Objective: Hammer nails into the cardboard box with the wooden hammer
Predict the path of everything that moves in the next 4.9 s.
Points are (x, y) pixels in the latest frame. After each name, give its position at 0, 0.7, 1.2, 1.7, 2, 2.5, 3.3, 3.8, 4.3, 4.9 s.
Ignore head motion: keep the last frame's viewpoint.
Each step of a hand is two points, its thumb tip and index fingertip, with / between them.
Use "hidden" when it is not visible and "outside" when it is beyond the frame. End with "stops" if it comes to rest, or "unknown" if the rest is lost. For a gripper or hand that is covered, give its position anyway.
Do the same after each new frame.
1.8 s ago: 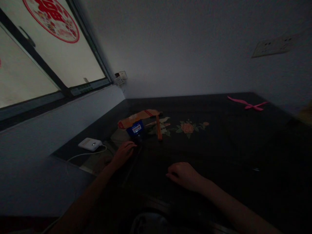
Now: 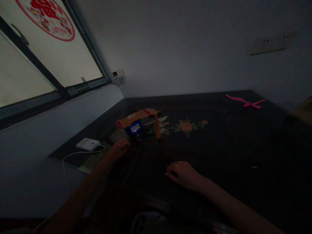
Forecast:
left hand: (126, 147)/(130, 146) (133, 146)/(133, 147) (134, 144)/(134, 144) (135, 143)/(135, 142) (132, 144)/(132, 143) (134, 142)/(134, 142) (135, 140)/(135, 141) (136, 141)/(136, 141) (134, 140)/(135, 141) (130, 151)/(130, 149)

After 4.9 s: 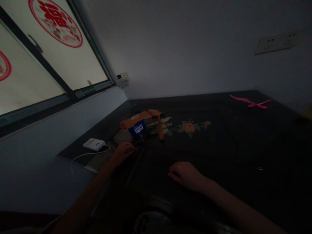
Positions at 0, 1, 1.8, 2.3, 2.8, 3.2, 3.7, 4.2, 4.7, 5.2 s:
left hand: (134, 151)/(134, 149) (193, 153)/(194, 158) (193, 152)/(197, 164) stops

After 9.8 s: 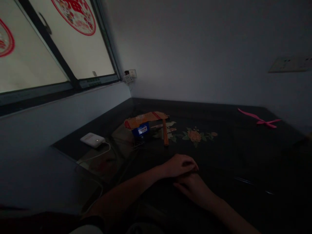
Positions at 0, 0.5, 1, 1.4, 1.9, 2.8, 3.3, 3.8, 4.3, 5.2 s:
wooden-handled hammer: (165, 132) (165, 132) (165, 132) (164, 131) (197, 156) (257, 193) (261, 201) stops
torn blue and brown cardboard box: (145, 124) (145, 124) (145, 124) (145, 124) (145, 124) (145, 124) (145, 124) (147, 122) (192, 139) (194, 143)
left hand: (194, 167)/(198, 170) (144, 148)/(148, 141) (144, 148)/(147, 140) (144, 148)/(148, 140) (147, 153)/(152, 145) (200, 201)/(214, 193) (170, 142)/(174, 130) (147, 128)/(144, 115) (182, 143)/(186, 125) (191, 166)/(197, 162)
right hand: (176, 184)/(177, 189) (174, 180)/(179, 191) (166, 146)/(167, 144) (161, 133)/(163, 130) (195, 164)/(196, 159) (261, 207)/(250, 189) (203, 201)/(201, 183) (206, 199)/(204, 183) (208, 200)/(203, 186) (206, 200)/(201, 188)

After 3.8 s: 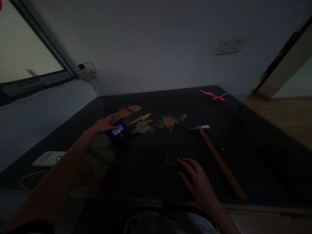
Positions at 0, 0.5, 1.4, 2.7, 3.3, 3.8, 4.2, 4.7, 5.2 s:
torn blue and brown cardboard box: (118, 120) (165, 126) (166, 129) stops
left hand: (120, 127)/(114, 114) (157, 133)/(157, 114) (163, 151)/(169, 145) (159, 155)/(163, 152) (162, 163)/(166, 159) (162, 162)/(167, 158) (162, 162)/(167, 159) (159, 157)/(164, 154) (152, 148)/(155, 145)
right hand: (181, 172)/(178, 160) (182, 172)/(178, 163) (182, 173)/(177, 165) (179, 174)/(172, 164) (178, 175)/(173, 163) (178, 176)/(170, 164) (178, 175)/(172, 161) (177, 176)/(171, 162) (177, 176)/(171, 163)

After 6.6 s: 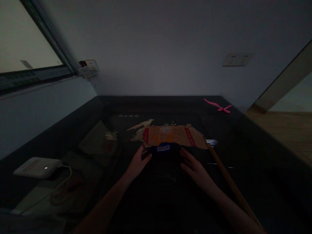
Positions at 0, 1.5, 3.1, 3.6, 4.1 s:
wooden-handled hammer: (228, 177) (228, 177) (226, 170) (240, 167) hidden
torn blue and brown cardboard box: (172, 142) (168, 150) stops
left hand: (151, 154)/(150, 143) (157, 174)/(163, 170) (142, 139)/(142, 138) (143, 140)/(144, 139) (145, 141)/(146, 140)
right hand: (182, 163)/(180, 149) (196, 189)/(189, 177) (223, 173)/(222, 168) (234, 173)/(231, 166) unknown

